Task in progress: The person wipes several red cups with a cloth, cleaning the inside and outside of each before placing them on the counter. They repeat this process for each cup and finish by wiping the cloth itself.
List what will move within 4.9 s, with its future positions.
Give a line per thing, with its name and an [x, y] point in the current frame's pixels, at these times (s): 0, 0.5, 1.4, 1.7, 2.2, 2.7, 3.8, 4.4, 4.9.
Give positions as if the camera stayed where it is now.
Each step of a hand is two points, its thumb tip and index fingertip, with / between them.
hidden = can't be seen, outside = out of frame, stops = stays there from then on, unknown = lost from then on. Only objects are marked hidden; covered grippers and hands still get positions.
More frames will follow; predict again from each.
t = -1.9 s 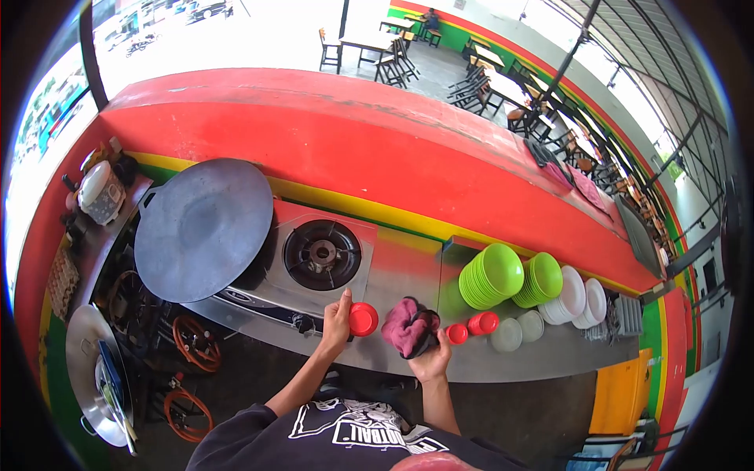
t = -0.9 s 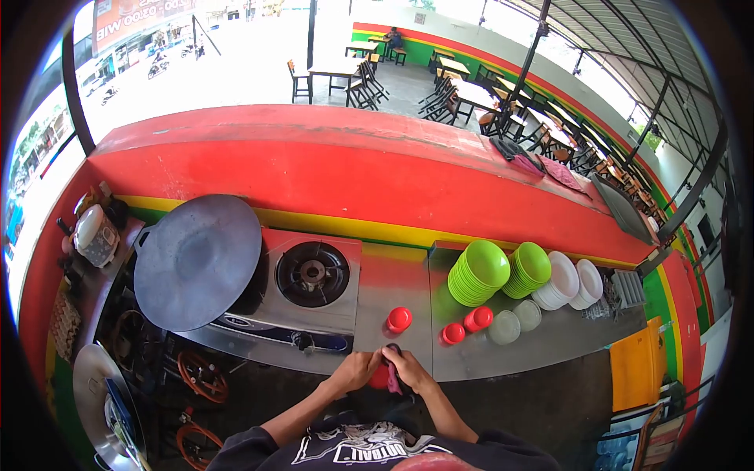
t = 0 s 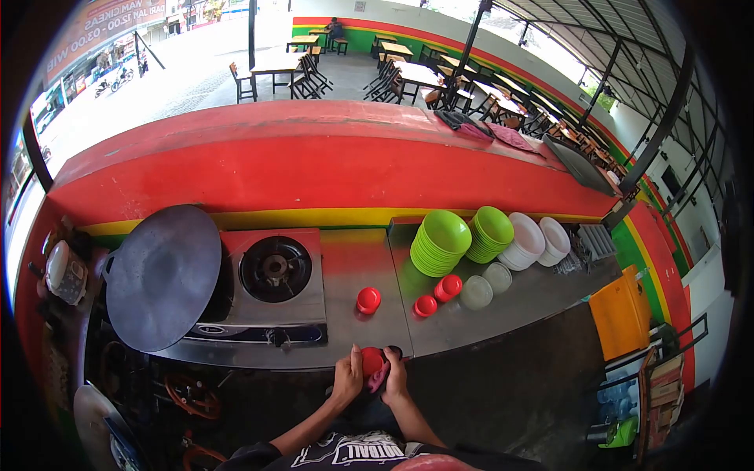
pink and black cloth: [382, 372] [415, 424] outside outside outside outside outside outside outside
small red cup: [370, 361] [398, 406] outside outside outside outside outside outside outside
left hand: [360, 347]/[362, 367] [393, 403]/[409, 411] outside outside outside [474, 462]/outside outside outside outside
right hand: [389, 348]/[380, 356] [422, 399]/[416, 409] outside outside outside [478, 469]/outside outside outside outside

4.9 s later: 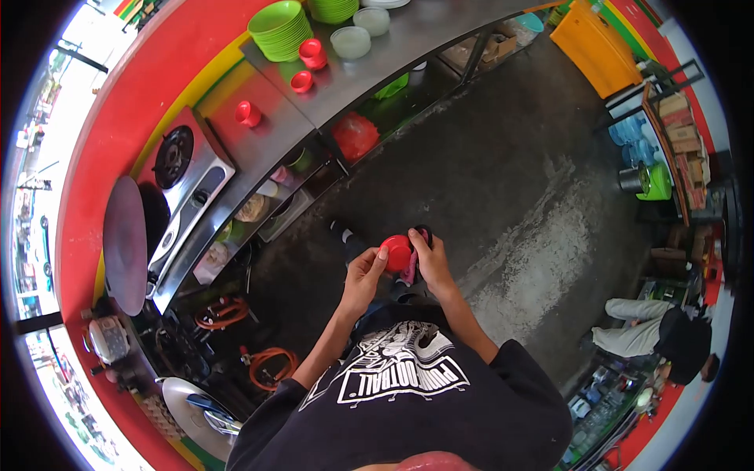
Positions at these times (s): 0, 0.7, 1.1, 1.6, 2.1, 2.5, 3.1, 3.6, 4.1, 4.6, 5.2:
pink and black cloth: [416, 254] [322, 99] [324, 90] [324, 90] [323, 89] [324, 88] [324, 89] [271, 100] [244, 128] [256, 135] [337, 173]
small red cup: [397, 253] [290, 123] [291, 75] [300, 80] stops
small red cup: [245, 113] [245, 113] [245, 113] [245, 113] [245, 113] [244, 112] [240, 101] [262, 105] [246, 135] [257, 133] [330, 168]
left hand: [384, 248]/[397, 256] [283, 120]/[286, 124] [290, 79]/[290, 75] [298, 84]/[300, 77] [248, 95]/[239, 90] [248, 111]/[246, 107] [243, 99]/[241, 100] [246, 93]/[247, 109] [225, 115]/[230, 138] [230, 113]/[239, 138] [307, 135]/[310, 165]
right hand: [412, 231]/[409, 247] [322, 89]/[328, 96] [323, 88]/[330, 88] [322, 87]/[331, 87] [323, 86]/[329, 87] [322, 85]/[329, 87] [323, 86]/[330, 88] [283, 81]/[276, 91] [237, 101]/[242, 117] [247, 101]/[251, 117] [315, 120]/[319, 151]

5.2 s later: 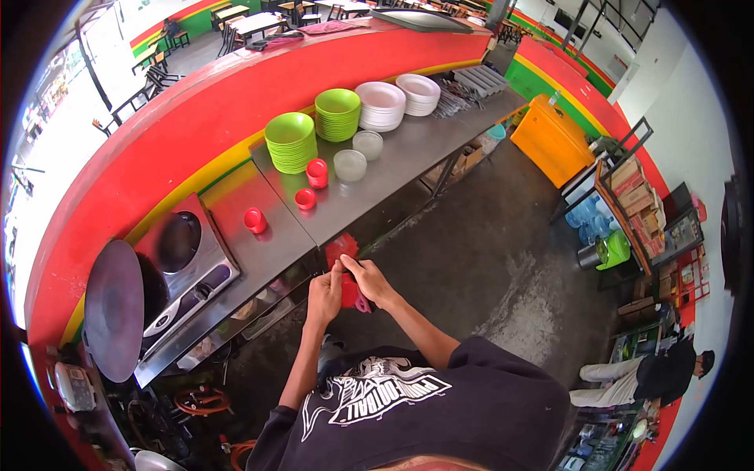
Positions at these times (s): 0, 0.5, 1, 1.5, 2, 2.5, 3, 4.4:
pink and black cloth: [360, 298] [440, 357] [465, 368] [474, 364] [475, 359] [462, 359] [458, 366] [424, 312]
small red cup: [349, 291] [427, 351] [452, 362] [460, 356] [463, 353] [446, 349] [443, 357] [404, 306]
left hand: [337, 265]/[335, 288] [424, 332]/[422, 352] [459, 346]/[446, 363] [465, 344]/[460, 366] [473, 347]/[466, 365] [450, 344]/[451, 358] [450, 348]/[446, 366] [411, 321]/[412, 320]
right hand: [346, 254]/[345, 279] [432, 319]/[431, 340] [465, 331]/[460, 351] [485, 325]/[473, 346] [490, 324]/[475, 345] [474, 320]/[460, 342] [465, 328]/[455, 350] [422, 318]/[423, 301]

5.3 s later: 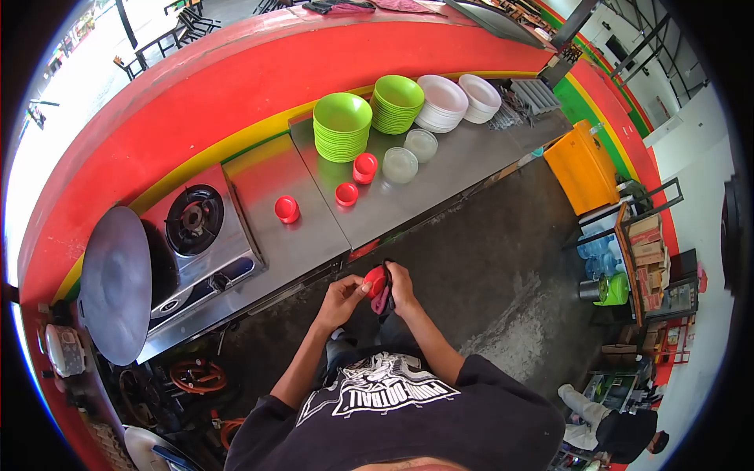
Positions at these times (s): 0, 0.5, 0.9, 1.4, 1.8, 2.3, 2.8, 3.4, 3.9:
pink and black cloth: [383, 294] [381, 216] [375, 195] [375, 195] [375, 195] [387, 204] [345, 228] [334, 250] [341, 261]
small red cup: [375, 281] [364, 214] [348, 190] stops
small red cup: [286, 208] [286, 208] [286, 208] [286, 208] [287, 207] [290, 203] [336, 237] [328, 240] [335, 249]
left hand: [369, 285]/[372, 288] [364, 209]/[362, 210] [361, 193]/[359, 189] [354, 191]/[348, 183] [300, 205]/[295, 197] [285, 201]/[285, 204] [323, 219]/[328, 232] [311, 229]/[312, 247] [316, 230]/[323, 254]
right hand: [387, 262]/[379, 271] [377, 197]/[378, 201] [375, 194]/[380, 192] [373, 196]/[379, 191] [372, 197]/[379, 192] [400, 194]/[396, 198] [353, 219]/[344, 231] [338, 220]/[330, 232] [342, 229]/[338, 245]

